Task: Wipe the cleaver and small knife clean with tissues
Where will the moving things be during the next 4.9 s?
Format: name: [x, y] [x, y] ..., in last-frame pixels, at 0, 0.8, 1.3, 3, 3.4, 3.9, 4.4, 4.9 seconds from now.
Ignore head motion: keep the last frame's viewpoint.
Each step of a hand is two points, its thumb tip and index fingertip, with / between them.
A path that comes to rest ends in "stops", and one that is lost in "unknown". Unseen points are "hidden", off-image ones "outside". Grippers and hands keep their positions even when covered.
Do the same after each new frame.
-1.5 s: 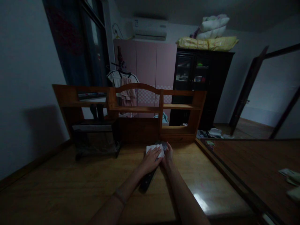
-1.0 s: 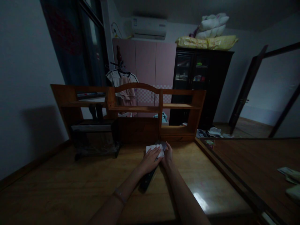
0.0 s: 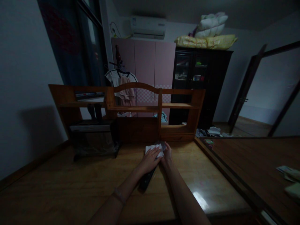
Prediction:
steel cleaver with black handle: [155, 161] [155, 162] [154, 161] [154, 161] [154, 161] [151, 164] [148, 166] [148, 167]
white tissue: [154, 151] [154, 151] hidden [156, 151] [152, 149] [153, 148] [147, 147] [151, 147]
right hand: [164, 142]/[162, 143] [163, 142]/[162, 144] [163, 142]/[162, 144] [163, 143]/[161, 145] [163, 141]/[160, 142] [163, 141]/[157, 143] [161, 142]/[150, 143] [160, 142]/[150, 146]

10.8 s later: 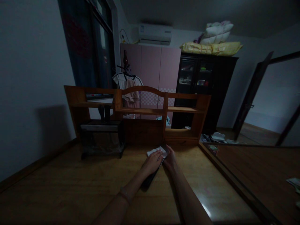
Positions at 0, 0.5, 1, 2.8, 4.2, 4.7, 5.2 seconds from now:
white tissue: [157, 153] [157, 152] [157, 152] [157, 153] [158, 154] [161, 159] [160, 160]
left hand: [163, 156]/[164, 153] [163, 157]/[164, 153] [163, 157]/[164, 153] [163, 158]/[164, 154] [160, 152]/[159, 156] [165, 156]/[165, 162] [160, 150]/[161, 158]

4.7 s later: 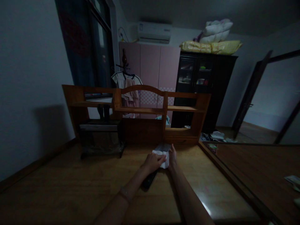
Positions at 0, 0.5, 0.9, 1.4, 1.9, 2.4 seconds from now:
white tissue: [161, 158] [161, 159] [157, 163] [159, 164] stops
left hand: [165, 156]/[165, 161] [160, 149]/[161, 157] [156, 149]/[156, 159] [159, 150]/[159, 162] [159, 151]/[159, 162] [160, 150]/[160, 160]

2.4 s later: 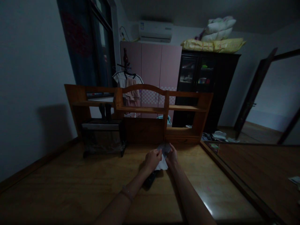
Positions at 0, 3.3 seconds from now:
white tissue: [161, 162] [159, 156]
left hand: [162, 150]/[161, 159] [165, 156]/[168, 156]

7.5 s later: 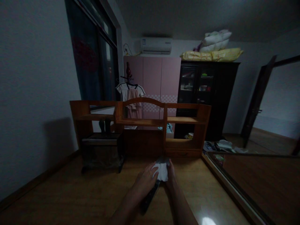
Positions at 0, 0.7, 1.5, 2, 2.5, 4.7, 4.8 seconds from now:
white tissue: [161, 171] [159, 171] [158, 171] [149, 198] [156, 184] [143, 204] [145, 206]
left hand: [158, 172]/[160, 168] [159, 184]/[163, 177] [160, 180]/[165, 173] [150, 210]/[158, 198] [158, 196]/[163, 184] [152, 212]/[157, 199] [155, 208]/[158, 196]

